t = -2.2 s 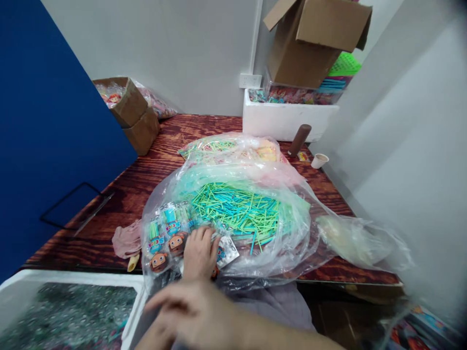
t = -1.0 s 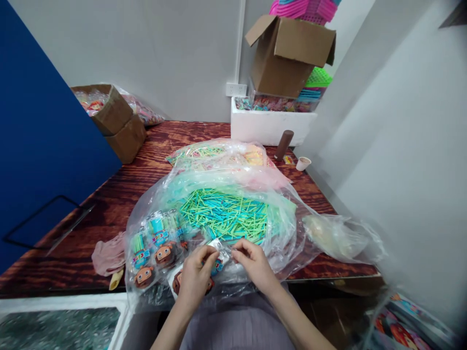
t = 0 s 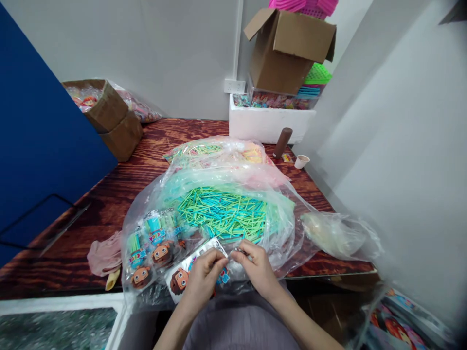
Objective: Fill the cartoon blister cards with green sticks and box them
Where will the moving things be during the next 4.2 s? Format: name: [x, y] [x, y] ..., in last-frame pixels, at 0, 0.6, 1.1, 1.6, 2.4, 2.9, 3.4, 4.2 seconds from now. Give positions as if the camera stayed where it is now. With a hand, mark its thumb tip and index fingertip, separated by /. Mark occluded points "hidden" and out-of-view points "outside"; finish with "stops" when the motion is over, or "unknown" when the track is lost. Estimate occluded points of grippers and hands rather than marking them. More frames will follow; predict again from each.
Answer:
cartoon-printed clear packet: [223, 274] [222, 274] [224, 275] [224, 277] [219, 274] [234, 264] [239, 264] [206, 263]
bunch of green and blue sticks: hidden hidden hidden [258, 206] [250, 233] [248, 240] [250, 242] [249, 252]
left hand: [227, 257]/[224, 270] [223, 257]/[224, 269] [226, 257]/[224, 271] [227, 259]/[227, 272] [221, 255]/[219, 268] [233, 255]/[239, 257] [238, 252]/[243, 253] [204, 247]/[205, 241]
right hand: [234, 251]/[244, 264] [259, 206]/[257, 211] unknown

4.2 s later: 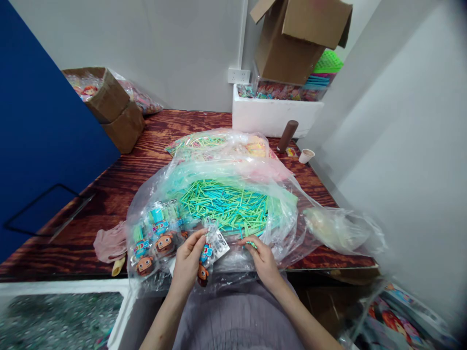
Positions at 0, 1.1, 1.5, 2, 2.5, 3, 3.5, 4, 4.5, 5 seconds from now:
bunch of green and blue sticks: [250, 244] [250, 248] [250, 249] [259, 233] [246, 238] [248, 236] [241, 243] [241, 243] [243, 247] [242, 249]
left hand: [206, 238]/[208, 233] [207, 240]/[208, 242] [210, 240]/[211, 243] [211, 244]/[213, 245] [209, 245]/[212, 246] stops
right hand: [247, 244]/[240, 245] [245, 248]/[238, 251] [245, 249]/[238, 250] [256, 234]/[251, 235] [244, 227]/[244, 230] [241, 229]/[245, 234] [237, 244]/[234, 239] [236, 243]/[231, 245] [236, 247]/[230, 247] [235, 249]/[228, 251]

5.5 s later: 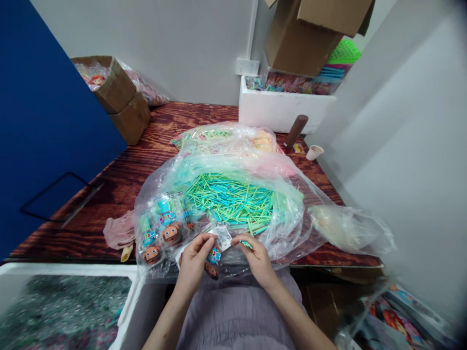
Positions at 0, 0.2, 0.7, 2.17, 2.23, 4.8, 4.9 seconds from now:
cartoon-printed clear packet: [215, 254] [214, 255] [218, 259] [227, 262] [228, 262] [221, 259] [222, 256]
bunch of green and blue sticks: [247, 244] [247, 245] [259, 218] [230, 245] [228, 246] stops
left hand: [215, 239]/[217, 240] [215, 241]/[217, 241] [221, 243]/[224, 243] [225, 247]/[227, 242] [225, 247]/[227, 243] [220, 240]/[223, 239] [222, 238]/[225, 240]
right hand: [239, 243]/[232, 245] [239, 243]/[232, 245] [258, 212]/[255, 213] [236, 237]/[229, 225] [235, 238]/[227, 226] unknown

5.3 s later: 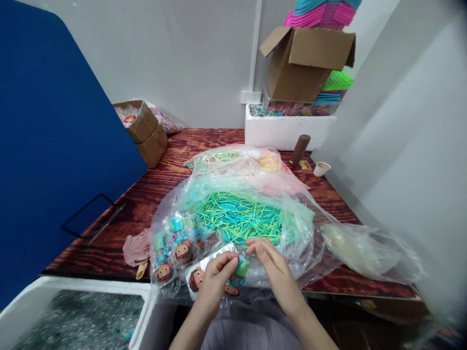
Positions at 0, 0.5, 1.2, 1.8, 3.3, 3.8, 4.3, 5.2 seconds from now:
cartoon-printed clear packet: [237, 275] [233, 282] [173, 232] [160, 255] stops
bunch of green and blue sticks: [242, 266] [238, 268] [172, 223] [158, 242] stops
left hand: [239, 259]/[240, 264] [234, 257]/[234, 265] [177, 225]/[164, 216] [198, 245]/[194, 231] [198, 255]/[199, 244] unknown
right hand: [257, 246]/[247, 256] [256, 249]/[249, 250] [262, 231]/[260, 236] [268, 236]/[267, 229] [275, 229]/[271, 230] [267, 233]/[265, 234] [269, 216]/[268, 220] [261, 218]/[262, 223]

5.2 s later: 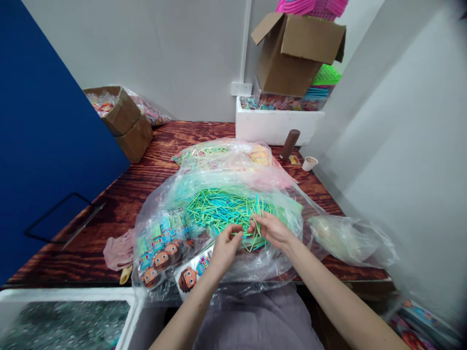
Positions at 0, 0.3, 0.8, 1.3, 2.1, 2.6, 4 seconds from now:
bunch of green and blue sticks: [256, 222] [252, 241] [249, 244] [247, 240] [264, 240] [252, 252] [253, 240]
left hand: [243, 233]/[242, 229] [243, 229]/[237, 211] [244, 233]/[247, 219] [244, 246]/[243, 226] [247, 253]/[249, 255] [253, 253]/[249, 253] [252, 252]/[253, 257]
right hand: [253, 215]/[254, 219] [246, 233]/[246, 237] [240, 239]/[242, 242] [246, 243]/[246, 247] [260, 238]/[260, 232] [255, 253]/[244, 249] [249, 237]/[245, 233]

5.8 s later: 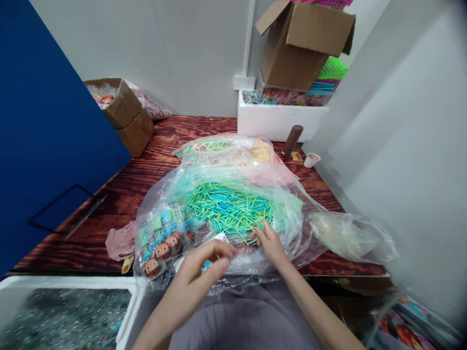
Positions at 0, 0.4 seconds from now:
bunch of green and blue sticks: [259, 227] [270, 226]
left hand: [220, 257]/[223, 257] [214, 245]/[211, 240]

